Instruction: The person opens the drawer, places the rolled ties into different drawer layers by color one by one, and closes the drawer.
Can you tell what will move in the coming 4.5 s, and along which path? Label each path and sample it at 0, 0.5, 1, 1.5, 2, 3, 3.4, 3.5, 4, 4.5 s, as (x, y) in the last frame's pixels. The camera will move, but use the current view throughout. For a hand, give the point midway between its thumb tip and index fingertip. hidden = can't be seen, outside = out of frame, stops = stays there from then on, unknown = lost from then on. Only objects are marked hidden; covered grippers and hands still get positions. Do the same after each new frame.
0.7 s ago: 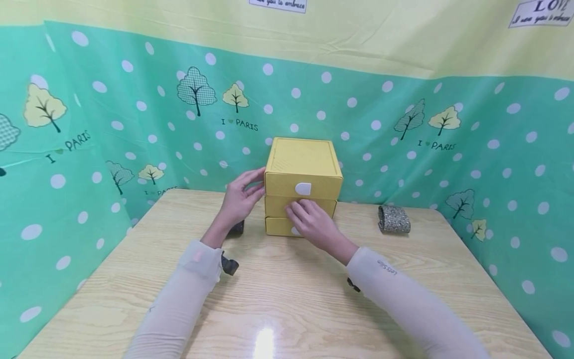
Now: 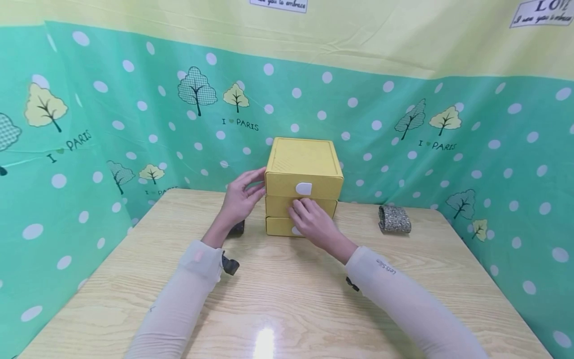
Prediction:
yellow drawer with white tab: (301, 206) (302, 208) (301, 210) (301, 211) (302, 213) (301, 216) (301, 217) stops
right hand: (292, 209) (292, 209) (291, 212) (289, 216) (289, 219) (292, 221) (293, 222) (293, 222) (292, 226) (292, 229)

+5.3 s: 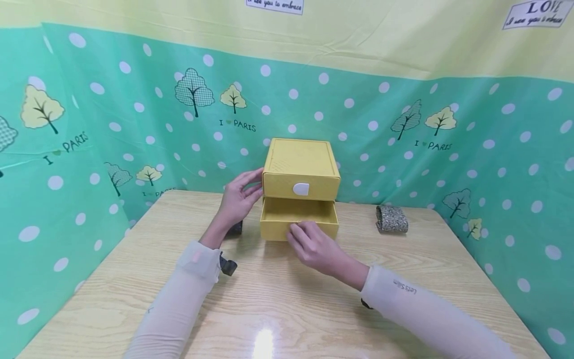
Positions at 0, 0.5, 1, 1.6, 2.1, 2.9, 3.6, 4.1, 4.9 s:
yellow drawer with white tab: (300, 223) (299, 227) (299, 230) (299, 233) stops
right hand: (289, 234) (289, 238) (289, 244) (289, 249) (288, 254) (286, 259) (338, 216) (370, 207) (384, 218)

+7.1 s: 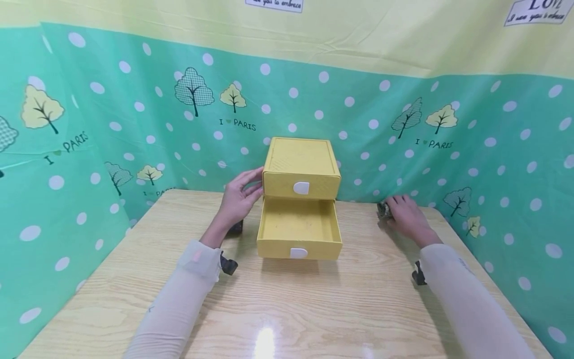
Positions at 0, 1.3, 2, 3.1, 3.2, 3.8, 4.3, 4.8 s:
speckled grey rolled tie: (386, 210) (364, 202) (350, 208) (304, 213) (301, 214) (298, 218) (300, 222) (302, 223)
right hand: (386, 212) (367, 203) (352, 210) (306, 214) (301, 216) (292, 221) (293, 228) (298, 231)

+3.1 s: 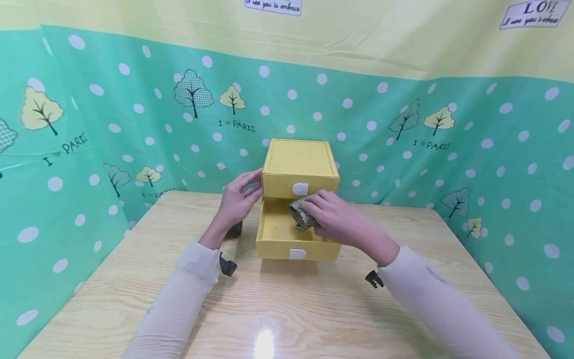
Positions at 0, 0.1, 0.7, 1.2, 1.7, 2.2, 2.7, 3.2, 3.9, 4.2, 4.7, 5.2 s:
right hand: (305, 215) (301, 216) (291, 222) (292, 229) (297, 232) (298, 225) (297, 225) (290, 243) (284, 261) (286, 257) (287, 253) (288, 249)

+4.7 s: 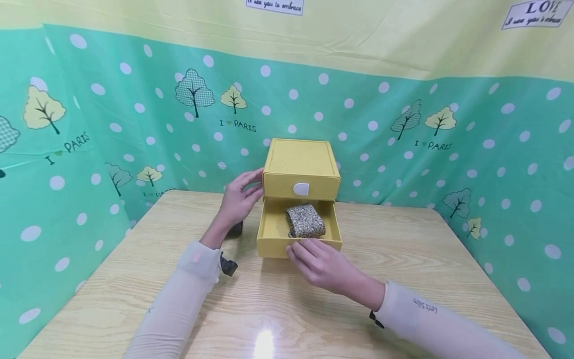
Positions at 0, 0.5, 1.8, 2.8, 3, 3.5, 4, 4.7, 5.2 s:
yellow drawer with white tab: (299, 233) (299, 232) (300, 227) (300, 224) (300, 223) (300, 222) (299, 220) stops
right hand: (288, 252) (289, 249) (291, 238) (290, 231) (290, 230) (291, 228) (291, 226) (291, 222) (289, 221)

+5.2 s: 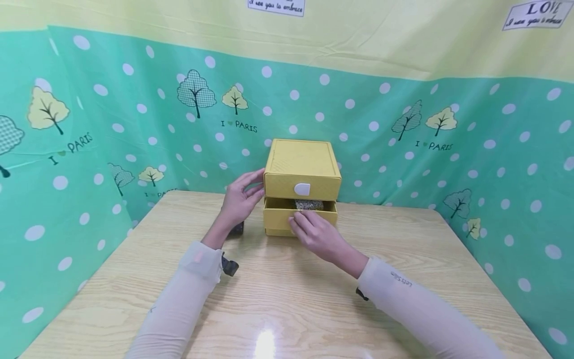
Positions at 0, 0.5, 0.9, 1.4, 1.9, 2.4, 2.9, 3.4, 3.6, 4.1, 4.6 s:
right hand: (290, 221) (289, 221) (289, 218) (291, 212) (292, 210) (292, 210) (294, 208) (312, 189) (319, 184) (333, 179) (336, 181)

